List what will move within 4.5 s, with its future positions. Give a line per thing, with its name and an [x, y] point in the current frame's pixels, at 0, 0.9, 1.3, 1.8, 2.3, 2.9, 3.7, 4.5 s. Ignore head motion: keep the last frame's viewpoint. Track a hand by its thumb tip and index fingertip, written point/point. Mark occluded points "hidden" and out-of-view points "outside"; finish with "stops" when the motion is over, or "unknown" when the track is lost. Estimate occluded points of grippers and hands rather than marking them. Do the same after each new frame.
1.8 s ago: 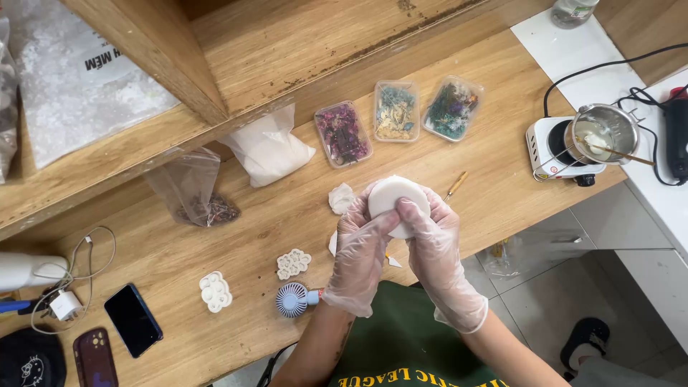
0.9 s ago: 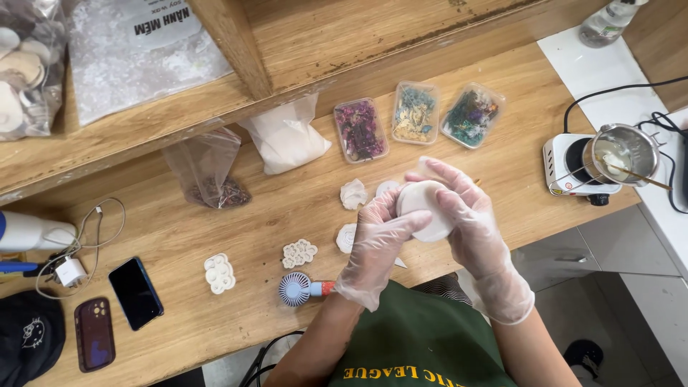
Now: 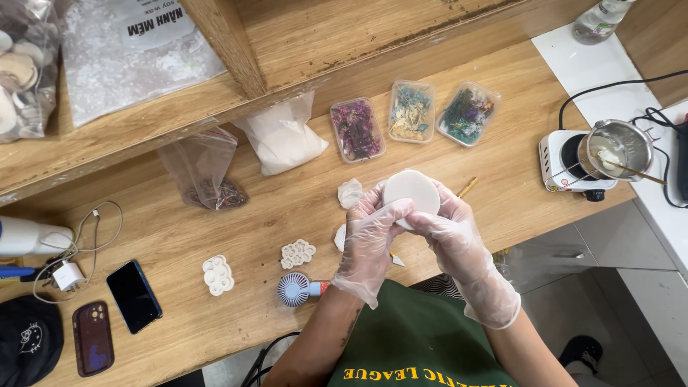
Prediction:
thin white round disc: [412, 197] [427, 189] [472, 168] [465, 180] [475, 184] [430, 195] [417, 203] [424, 214]
thick white round wax block: hidden [412, 200] [416, 197] [398, 199] [404, 204] [406, 207] hidden hidden
left hand: [405, 203]/[405, 185] [380, 189]/[398, 179] [380, 190]/[397, 180] [359, 195]/[381, 185] [364, 194]/[393, 186] [367, 198]/[399, 181] [384, 198]/[407, 189] [415, 215]/[418, 194]
right hand: [414, 214]/[407, 179] [417, 218]/[428, 165] [507, 168]/[459, 158] [502, 172]/[461, 167] [518, 175]/[486, 172] [430, 230]/[434, 191] [418, 235]/[420, 197] [445, 206]/[434, 187]

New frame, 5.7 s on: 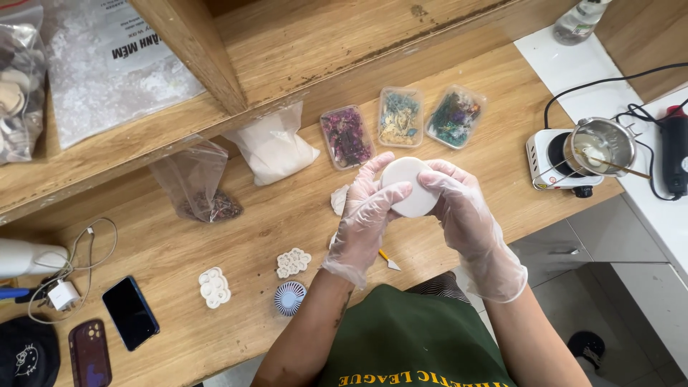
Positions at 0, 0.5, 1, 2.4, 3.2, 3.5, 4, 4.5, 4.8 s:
thin white round disc: [410, 187] [413, 183] [405, 189] [414, 236] [421, 224] [424, 218] stops
thick white round wax block: hidden hidden hidden [381, 215] [441, 202] [561, 155] [675, 119] outside [680, 130]
wooden-handled needle tool: [458, 190] [458, 190] [458, 190] [458, 190] [488, 194] outside outside outside outside
left hand: [402, 188]/[393, 157] [405, 182]/[397, 151] [401, 191]/[391, 172] [343, 202]/[367, 192] [411, 193]/[433, 183] [530, 140]/[554, 138] [641, 96]/[669, 102] [666, 94]/outside [653, 97]/outside
right hand: [430, 173]/[413, 172] [438, 168]/[418, 167] [406, 196]/[428, 144] [422, 224]/[418, 225] [459, 202]/[458, 207] outside outside outside outside

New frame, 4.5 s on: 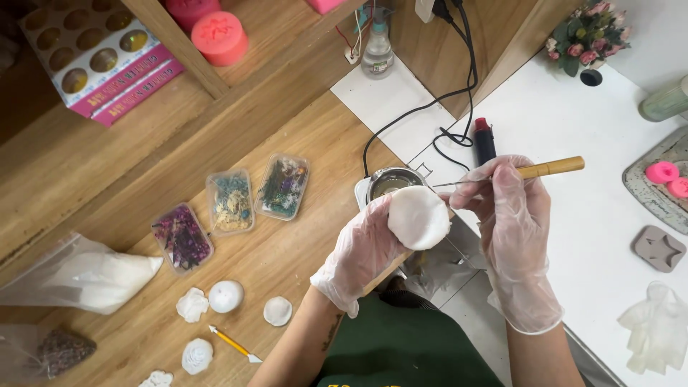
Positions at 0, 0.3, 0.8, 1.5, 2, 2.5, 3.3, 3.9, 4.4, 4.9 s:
thick white round wax block: [418, 217] [410, 224] [405, 228] [407, 231] [394, 203] [389, 200] [378, 199] [384, 201] [392, 204] [395, 211]
wooden-handled needle tool: [516, 174] [505, 182] [505, 197] [511, 208] [509, 237] [468, 253] [457, 260] [483, 239] [487, 245] [509, 237]
left hand: [386, 193]/[425, 193] [377, 197]/[416, 198] [373, 200]/[411, 203] [367, 207]/[405, 202] [360, 203]/[396, 186] [358, 204]/[394, 188] [351, 214]/[364, 177] [351, 202]/[388, 186] [355, 205]/[392, 188] [354, 208]/[392, 189]
right hand: [509, 166]/[486, 173] [498, 174]/[478, 182] [493, 189]/[475, 193] [495, 202]/[481, 206] [484, 224]/[480, 227] [441, 242]/[443, 242] [427, 245]/[431, 244] [462, 227]/[454, 228] [464, 231]/[458, 233] [489, 222]/[475, 235]

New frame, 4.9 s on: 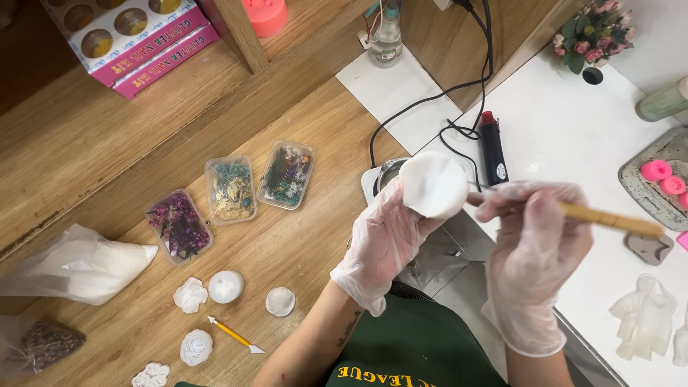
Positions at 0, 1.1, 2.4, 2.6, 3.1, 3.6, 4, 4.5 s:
thick white round wax block: [433, 185] [442, 220] [451, 234] [452, 237] [451, 237] [449, 240] [444, 243] [433, 246]
wooden-handled needle tool: [566, 210] [542, 133] [530, 139] [528, 141] [526, 142] [519, 146] [513, 149] [504, 156]
left hand: [392, 179]/[429, 164] [408, 183]/[459, 181] [429, 194]/[473, 201] [429, 196]/[471, 201] [429, 193]/[459, 198] [431, 193]/[459, 205] [434, 194]/[458, 213] [423, 170]/[455, 224]
right hand: [546, 194]/[524, 210] [522, 131]/[504, 149] [511, 140]/[496, 155] [509, 143]/[493, 160] [504, 145]/[492, 157] [499, 150]/[482, 163] [495, 149]/[481, 165] [480, 163]/[471, 179]

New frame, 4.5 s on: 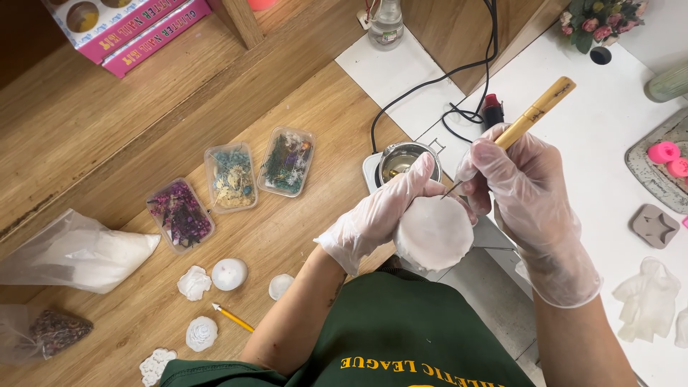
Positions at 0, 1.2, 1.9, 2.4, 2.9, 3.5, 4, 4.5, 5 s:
thick white round wax block: [434, 232] [437, 235] [434, 217] [433, 209] [432, 202] [436, 194] [433, 194] [430, 187] [429, 184]
wooden-handled needle tool: [509, 137] [502, 143] [529, 132] [527, 130] [532, 130] [532, 131] stops
left hand: [424, 153]/[457, 210] [431, 150]/[472, 189] [421, 140]/[463, 198] [417, 142]/[454, 184] [408, 138]/[454, 177] [411, 150]/[446, 162] [412, 149]/[442, 165] [404, 145]/[436, 156] [402, 147]/[431, 152]
right hand: [483, 144]/[474, 162] [474, 155]/[467, 166] [506, 138]/[489, 150] [504, 135]/[490, 150] [506, 131]/[497, 144] stops

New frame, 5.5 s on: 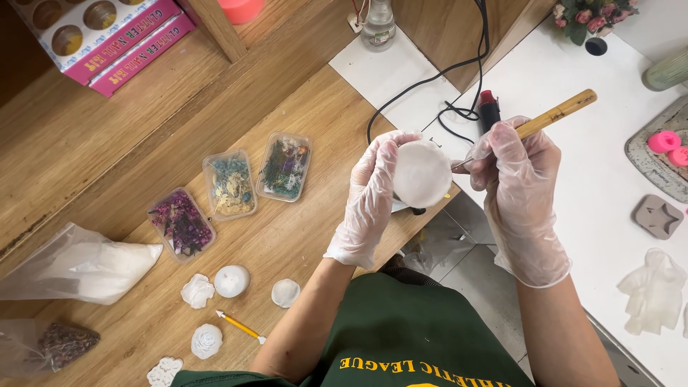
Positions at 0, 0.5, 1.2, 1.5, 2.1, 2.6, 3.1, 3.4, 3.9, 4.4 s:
thick white round wax block: [420, 174] [420, 167] [411, 154] stops
wooden-handled needle tool: [525, 130] [520, 129] [490, 133] [491, 134] [492, 138] [495, 139] [493, 145] [489, 150] [492, 154] [487, 156]
left hand: [389, 143]/[416, 140] [384, 143]/[409, 133] [380, 141]/[398, 132] [380, 140]/[400, 133] stops
right hand: [503, 124]/[495, 145] [499, 122]/[492, 136] [474, 126]/[467, 138] [475, 126]/[467, 141] [478, 130]/[472, 142] [478, 131]/[471, 141] [471, 140]/[466, 150] [465, 145]/[461, 154] stops

